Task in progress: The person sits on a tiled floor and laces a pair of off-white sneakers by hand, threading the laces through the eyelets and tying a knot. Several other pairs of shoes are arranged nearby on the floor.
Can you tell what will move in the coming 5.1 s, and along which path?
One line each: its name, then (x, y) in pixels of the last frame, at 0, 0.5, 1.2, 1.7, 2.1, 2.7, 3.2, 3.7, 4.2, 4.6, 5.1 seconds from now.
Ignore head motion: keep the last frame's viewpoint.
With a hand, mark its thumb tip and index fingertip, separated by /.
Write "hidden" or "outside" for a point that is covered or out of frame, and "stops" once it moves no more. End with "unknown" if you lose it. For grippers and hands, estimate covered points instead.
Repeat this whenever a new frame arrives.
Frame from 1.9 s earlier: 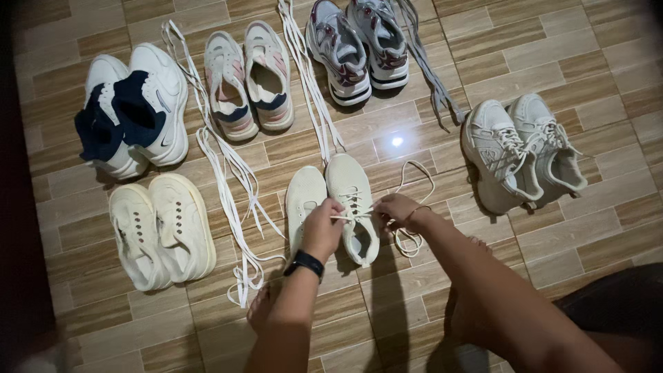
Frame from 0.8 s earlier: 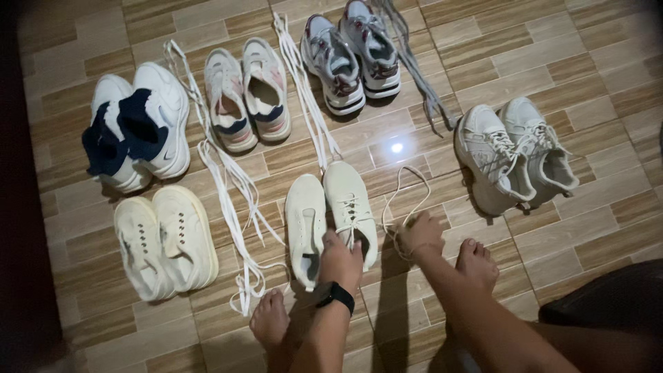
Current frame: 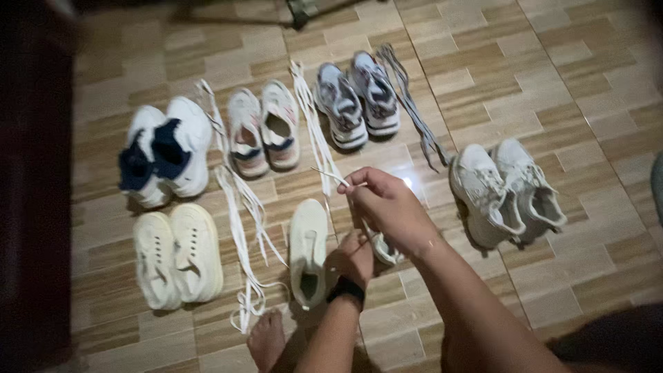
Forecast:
off-white knit sneaker: (379, 240) (376, 222) stops
off-white knit sneaker: (308, 251) (308, 251) (308, 251) (308, 251) (308, 251) (308, 251) (308, 251) (308, 251) (320, 258) stops
off-white shoelace: (347, 190) (295, 185) (332, 260) (312, 217) (298, 211) (275, 309) (222, 164) (281, 183) stops
left hand: (364, 239)/(362, 237) (312, 196)/(319, 193) (315, 305)/(303, 282) (299, 286)/(296, 285) (302, 267)/(299, 262) (263, 268)/(275, 259) (191, 161)/(201, 155) (294, 245)/(294, 243) (302, 235)/(302, 236) (311, 240)/(311, 238) (306, 239)/(306, 237)
right hand: (349, 190)/(344, 193) (285, 253)/(282, 272) (346, 203)/(331, 205) (294, 156)/(286, 170) (256, 166)/(249, 184) (290, 257)/(274, 263) (284, 154)/(281, 158) (323, 236)/(325, 232) (324, 232)/(324, 229) (325, 232)/(327, 229) (314, 241)/(324, 225)

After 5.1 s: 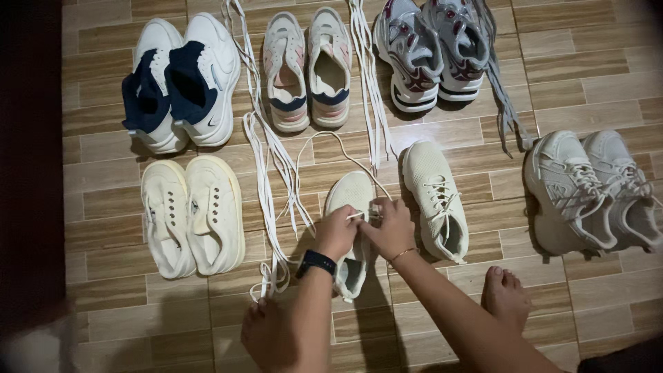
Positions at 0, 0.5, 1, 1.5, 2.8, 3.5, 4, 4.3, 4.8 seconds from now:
off-white knit sneaker: (351, 232) (351, 236) (352, 237) (349, 236) (348, 234) (348, 240) (343, 240) (336, 239) (348, 238)
off-white shoelace: (340, 148) (283, 218) (337, 223) (341, 221) (333, 221) (341, 210) (338, 210) (330, 234) (331, 208)
left hand: (356, 220)/(355, 216) (231, 216)/(230, 210) (328, 206)/(328, 207) (336, 219)/(331, 218) (320, 210)/(315, 202) (361, 135)/(356, 132) (342, 198)/(340, 188) (303, 220)/(297, 225) (313, 216)/(323, 217)
right hand: (365, 223)/(377, 206) (366, 227)/(381, 212) (356, 218)/(358, 217) (353, 220)/(350, 216) (350, 229)/(353, 225) (347, 236)/(349, 231) (341, 213)/(345, 216) (344, 200)/(351, 203) (352, 205)/(352, 206)

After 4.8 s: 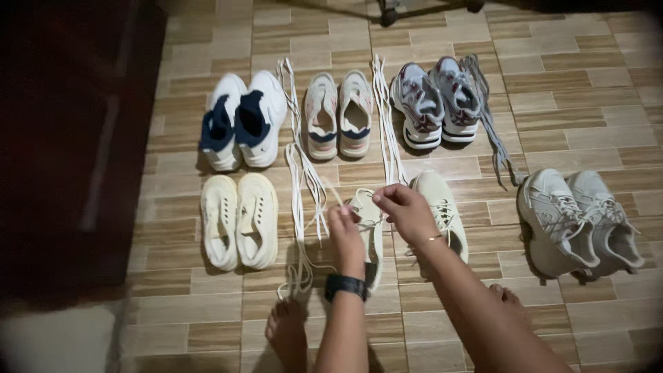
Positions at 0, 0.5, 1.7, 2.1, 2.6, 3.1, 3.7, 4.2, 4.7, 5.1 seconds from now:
off-white shoelace: (357, 202) (359, 207) (392, 211) (423, 185) (435, 182) (379, 224) (390, 232) (366, 216) (371, 212) (394, 212)
left hand: (342, 210)/(349, 213) (363, 217)/(364, 215) (372, 234)/(345, 226) (377, 229)/(365, 226) (361, 220)/(355, 226) (361, 223)/(356, 224) (373, 229)/(358, 224) (359, 209)/(357, 209) (373, 193)/(383, 170) (395, 207)/(393, 197)
right hand: (376, 197)/(375, 199) (362, 213)/(360, 204) (418, 163)/(406, 154) (461, 128)/(448, 126) (514, 109)/(501, 105) (393, 209)/(391, 215) (370, 253)/(383, 230) (373, 226)/(377, 223) (393, 159)/(376, 168) (400, 150)/(383, 161)

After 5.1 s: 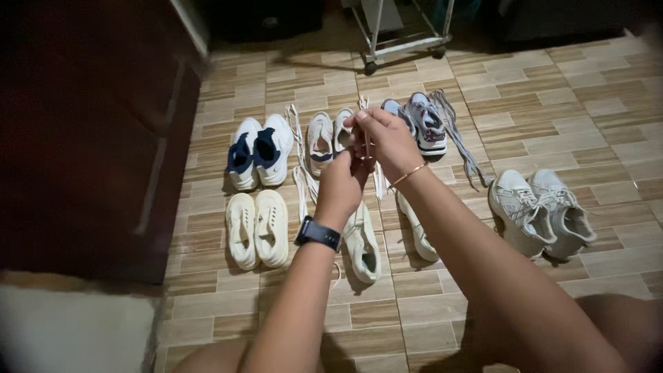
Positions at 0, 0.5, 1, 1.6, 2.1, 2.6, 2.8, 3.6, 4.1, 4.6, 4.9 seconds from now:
off-white knit sneaker: (360, 241) (360, 241) (360, 241) (360, 241) (360, 241) (360, 241) (360, 241) (371, 233) (369, 233) (368, 229) (366, 221)
off-white shoelace: (365, 166) (361, 166) (351, 178) (353, 171) (352, 201) (361, 219) (370, 211) (370, 207) (326, 201) (366, 218) (358, 208)
left hand: (365, 163)/(364, 157) (347, 165)/(351, 171) (349, 156)/(351, 152) (346, 138)/(358, 142) (306, 133)/(322, 146) (323, 217)/(323, 205) (362, 219)/(360, 215) (355, 201)/(358, 203) (231, 163)/(230, 164) (349, 229)/(348, 215) (345, 207)/(345, 206)
right hand: (362, 116)/(351, 126) (383, 137)/(373, 143) (363, 143)/(356, 143) (361, 129)/(365, 136) (399, 113)/(394, 121) (390, 202)/(386, 200) (385, 215)/(385, 213) (377, 221)/(386, 216) (382, 222)/(391, 218) (378, 219)/(384, 215) (376, 207)/(379, 205)

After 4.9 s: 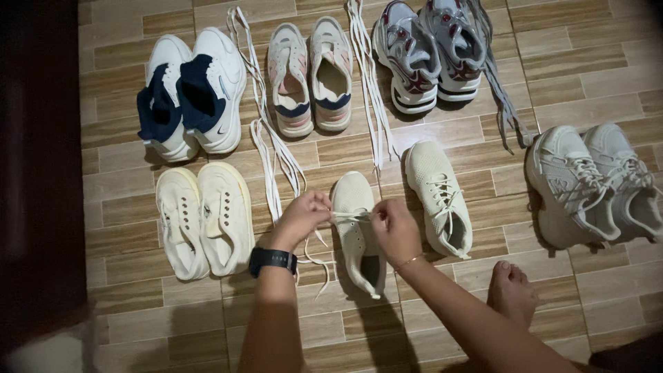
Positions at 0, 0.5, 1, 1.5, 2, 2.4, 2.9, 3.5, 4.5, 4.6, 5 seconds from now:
off-white shoelace: (348, 216) (322, 211) (339, 214) (349, 214) (351, 213) (348, 211) (351, 216) (351, 223) (354, 221) (352, 218) (418, 221)
left hand: (331, 214)/(330, 208) (292, 192)/(297, 187) (358, 211)/(349, 223) (338, 218)/(333, 218) (341, 211)/(342, 218) (339, 210)/(339, 213) (344, 210)/(340, 212) (344, 224)/(340, 225) (358, 244)/(343, 223) (356, 243)/(336, 220) (345, 256)/(332, 239)
right hand: (373, 216)/(377, 212) (330, 240)/(324, 241) (351, 226)/(352, 228) (359, 228)/(363, 226) (357, 224)/(360, 219) (355, 218)/(354, 213) (349, 249)/(344, 242) (361, 223)/(367, 220) (351, 221)/(360, 218) (356, 209)/(357, 207) (553, 136)/(545, 155)

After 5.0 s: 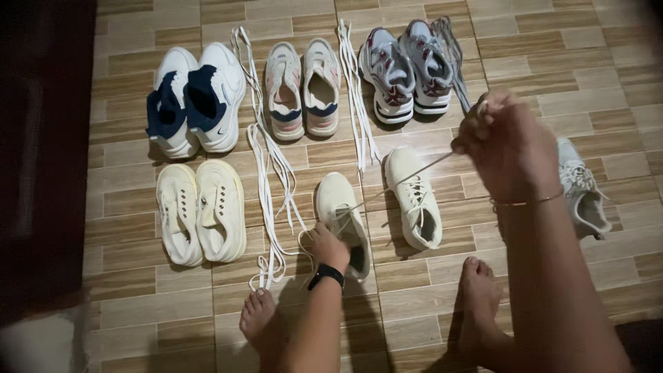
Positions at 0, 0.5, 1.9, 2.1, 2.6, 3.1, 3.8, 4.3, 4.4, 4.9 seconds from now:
off-white knit sneaker: (342, 223) (356, 215) (367, 212) (366, 211) (366, 211) (366, 215) (363, 220) (369, 217) (369, 209) (361, 211)
off-white shoelace: (396, 184) (363, 204) (369, 211) (368, 208) (371, 206) (372, 208) (373, 209) (364, 209) (364, 204) (368, 200)
left hand: (336, 240)/(324, 224) (347, 219)/(343, 221) (372, 228)/(358, 204) (370, 222)/(360, 205) (370, 226)/(358, 207) (362, 231)/(353, 208) (356, 233)/(347, 234) (318, 206)/(315, 209) (314, 206)/(310, 208) (263, 206)/(267, 205)
right hand: (499, 109)/(493, 123) (386, 203)/(392, 195) (383, 207)/(388, 207) (375, 211)/(381, 210) (377, 205)/(384, 205) (383, 207)/(385, 207) (408, 189)/(408, 184) (398, 203)/(396, 208) (405, 207)/(403, 210) (488, 142)/(481, 142)

